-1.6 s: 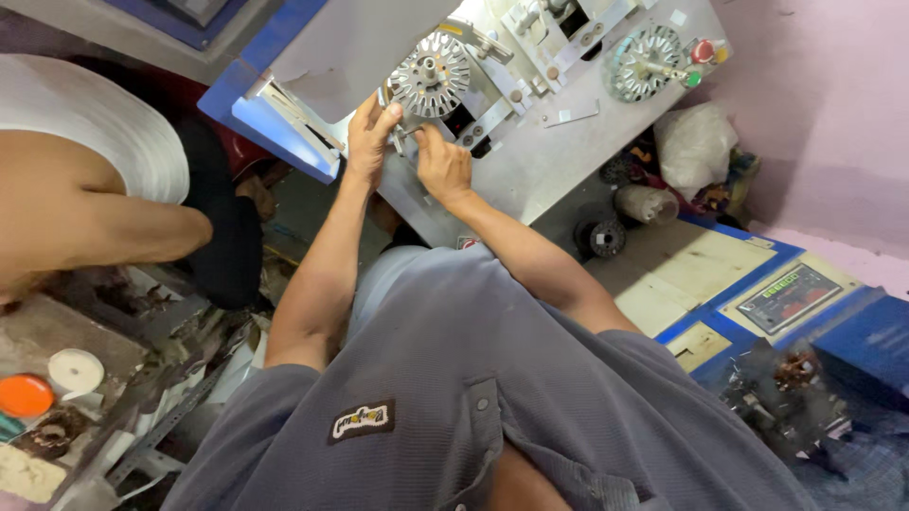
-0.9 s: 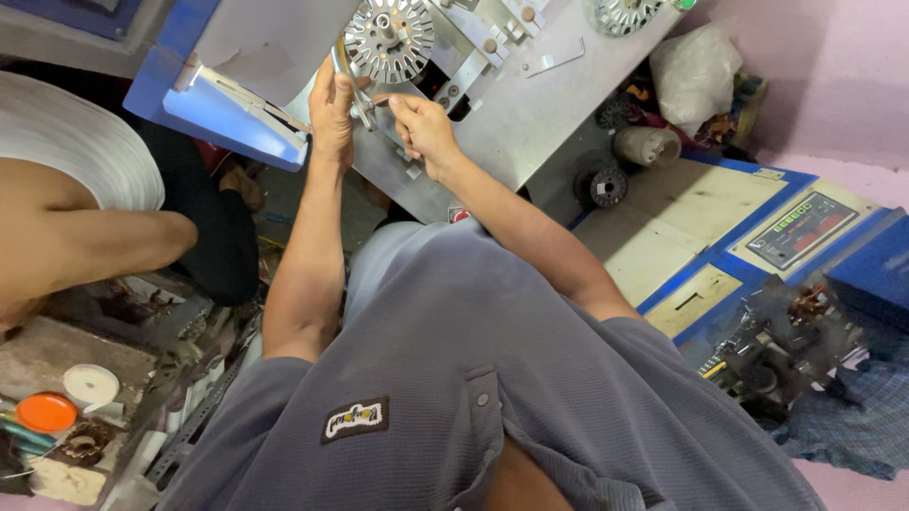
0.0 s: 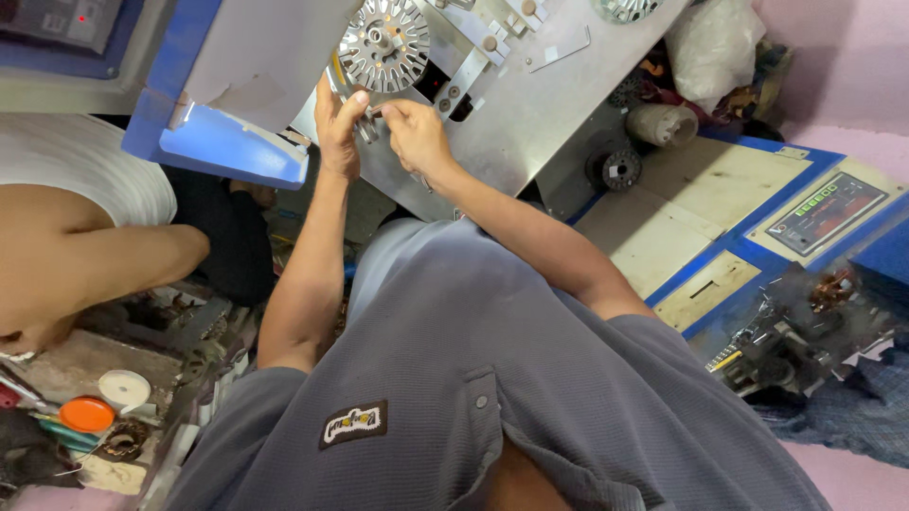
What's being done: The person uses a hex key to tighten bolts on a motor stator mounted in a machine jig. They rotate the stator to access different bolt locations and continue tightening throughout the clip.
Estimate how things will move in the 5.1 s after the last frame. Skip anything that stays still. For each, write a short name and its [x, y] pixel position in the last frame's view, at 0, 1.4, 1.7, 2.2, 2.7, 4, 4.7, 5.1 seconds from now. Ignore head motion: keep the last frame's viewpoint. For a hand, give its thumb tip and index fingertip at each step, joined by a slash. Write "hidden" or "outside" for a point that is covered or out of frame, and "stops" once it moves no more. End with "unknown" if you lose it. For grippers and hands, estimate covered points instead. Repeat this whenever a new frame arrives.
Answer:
long dark hex key: [403, 142] [415, 156] [412, 163] [412, 157] [411, 147] [408, 138] [404, 134] [394, 117]
curved metal guide arm with yellow strip: [345, 88] [346, 85] [345, 84] [346, 88] [346, 91] [350, 79] [351, 71] [347, 70]
left hand: [359, 97]/[346, 53] [359, 97]/[352, 62] [351, 98]/[348, 59] [344, 96]/[353, 67] [348, 100]/[356, 73] [357, 93]/[356, 55] [364, 90]/[353, 51] [373, 85]/[356, 46]

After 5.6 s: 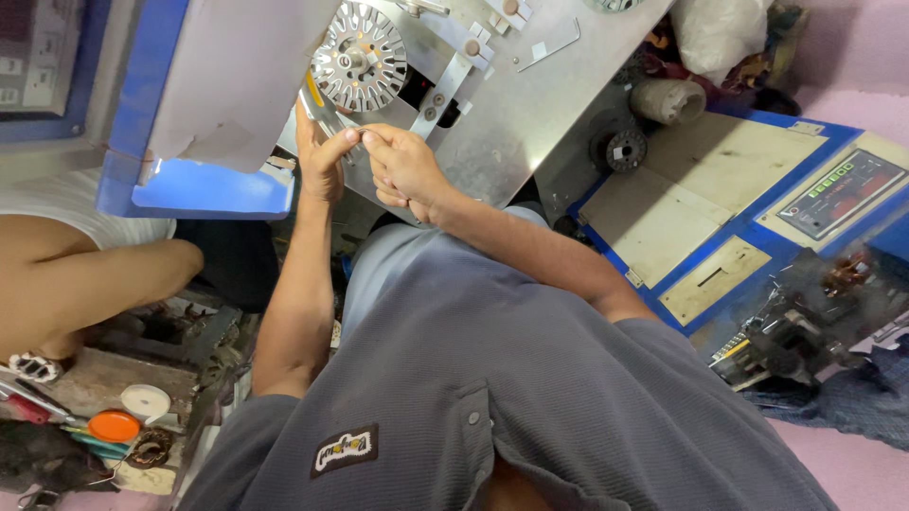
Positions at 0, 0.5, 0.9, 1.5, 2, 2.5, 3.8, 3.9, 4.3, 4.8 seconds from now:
long dark hex key: [364, 138] [363, 138] [356, 134] [356, 137] [356, 136] [357, 133] [388, 164] stops
curved metal guide arm with yellow strip: [317, 105] [320, 110] [315, 106] [324, 112] [319, 105] [322, 104] [325, 95] [322, 95] [326, 99] [337, 105]
left hand: [353, 135]/[325, 75] [345, 130]/[323, 75] [323, 129]/[314, 77] [301, 88]/[326, 84] [295, 78]/[323, 77] [303, 80]/[326, 80] [302, 71]/[330, 69] [301, 73]/[328, 69] [306, 81]/[327, 69] [315, 85]/[335, 78]

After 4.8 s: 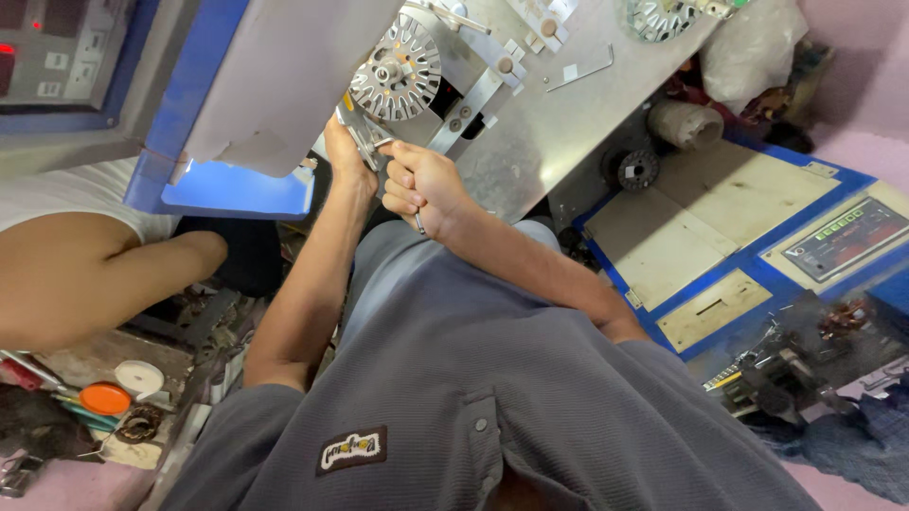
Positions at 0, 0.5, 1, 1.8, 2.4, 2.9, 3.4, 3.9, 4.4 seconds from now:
long dark hex key: [405, 190] [399, 164] [396, 161] [410, 174] [408, 173] [414, 172] [373, 187] [386, 173] [401, 159]
curved metal guide arm with yellow strip: [355, 122] [345, 118] [341, 120] [337, 117] [343, 120] stops
left hand: [336, 102]/[356, 95] [319, 92]/[349, 93] [315, 89]/[347, 80] [312, 92]/[340, 77] [316, 91]/[347, 79] [311, 89]/[343, 77] [321, 94]/[350, 82] [318, 90]/[345, 79] [310, 89]/[342, 78]
right hand: [397, 144]/[381, 150] [396, 144]/[373, 144] [394, 142]/[372, 144] [392, 143]/[367, 144] [393, 146]/[370, 145] [392, 142]/[369, 142] [372, 161]/[354, 148] [332, 115]/[343, 115] [383, 147]/[383, 144]

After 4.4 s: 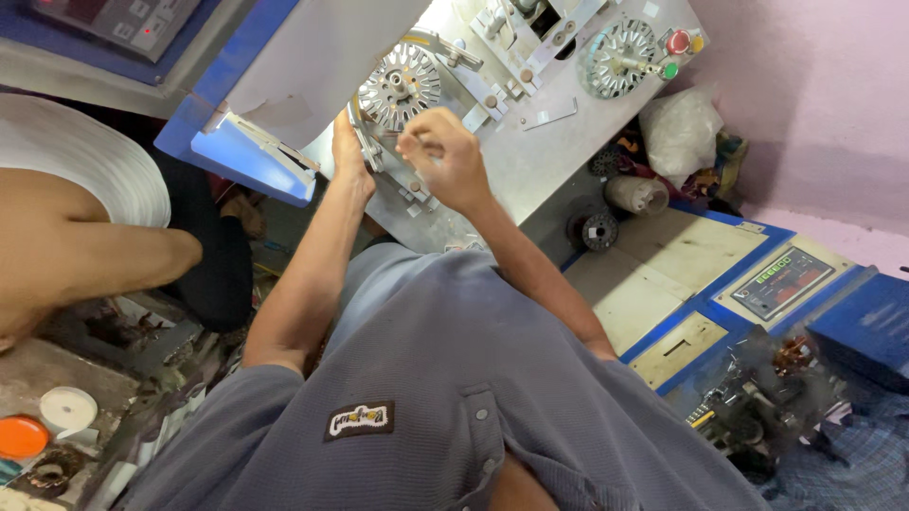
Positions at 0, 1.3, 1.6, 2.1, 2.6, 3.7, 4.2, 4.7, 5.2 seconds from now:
long dark hex key: [425, 148] [411, 162] [418, 182] [421, 170] [406, 208] [372, 164] [380, 151] hidden hidden
curved metal guide arm with yellow strip: [361, 131] [368, 132] [367, 133] [371, 127] [373, 128] [398, 117] stops
left hand: [341, 96]/[368, 94] [346, 98]/[374, 110] [347, 99]/[374, 108] [351, 94]/[375, 108] [353, 100]/[381, 110] [366, 129]/[386, 134] [382, 135]/[393, 124] [389, 144]/[405, 149] [381, 145]/[405, 141]
right hand: [412, 133]/[410, 135] [406, 150]/[391, 148] [407, 149]/[390, 152] [410, 144]/[392, 146] [410, 212]/[399, 200] [382, 186]/[380, 173] [383, 178]/[385, 177] [379, 175]/[377, 160] [383, 168]/[382, 158]

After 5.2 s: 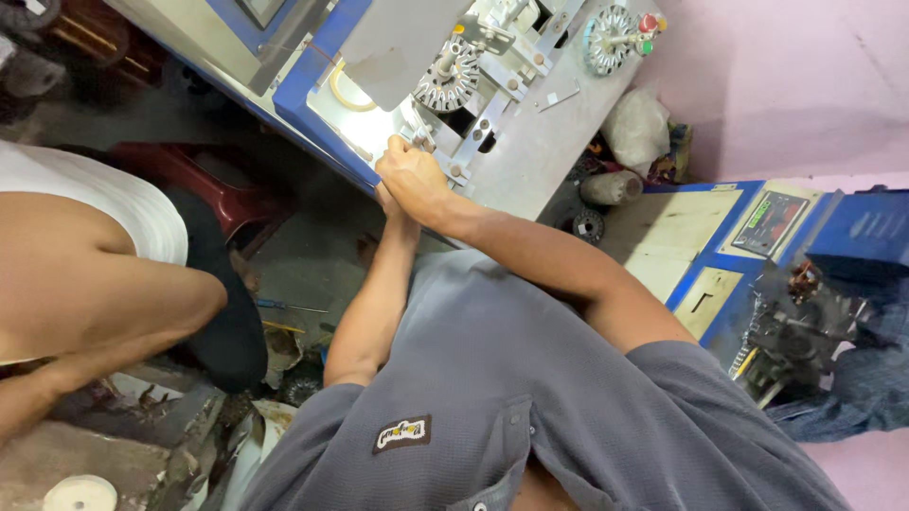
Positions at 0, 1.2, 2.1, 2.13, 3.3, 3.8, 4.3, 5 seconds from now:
long dark hex key: hidden [416, 176] [417, 177] [417, 178] [415, 202] [446, 190] [446, 193] [432, 168]
left hand: [391, 152]/[412, 147] [381, 156]/[403, 141] [415, 161]/[395, 142] [416, 162]/[396, 142] [386, 162]/[385, 158] [415, 162]/[411, 152] [422, 161]/[423, 155] [408, 140]/[412, 132]
right hand: [399, 172]/[396, 163] [445, 198]/[425, 180] [441, 203]/[449, 153] [441, 203]/[449, 153] [448, 211]/[439, 166] [470, 206]/[468, 188] [459, 205]/[461, 202] [434, 186]/[436, 172]

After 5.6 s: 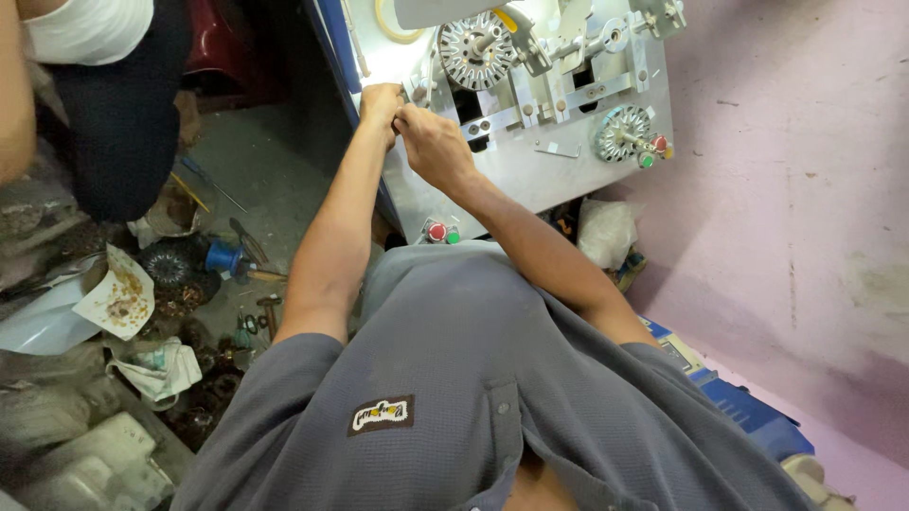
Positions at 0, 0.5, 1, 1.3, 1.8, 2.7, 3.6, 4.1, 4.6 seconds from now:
long dark hex key: hidden hidden hidden hidden hidden [560, 199] [566, 205] [566, 165] [564, 146]
left hand: [400, 86]/[401, 91] [391, 81]/[397, 94] [399, 93]/[400, 98] [391, 98]/[396, 105] [401, 93]/[403, 99] [545, 169]/[550, 184] [554, 165]/[555, 175] [540, 108]/[547, 113] [539, 92]/[544, 101]
right hand: [400, 124]/[403, 122] [399, 125]/[401, 124] [398, 120]/[401, 116] [407, 129]/[403, 124] [419, 133]/[418, 124] [626, 237]/[627, 228] [763, 321]/[734, 316] [560, 72]/[558, 52] [529, 36]/[515, 47]

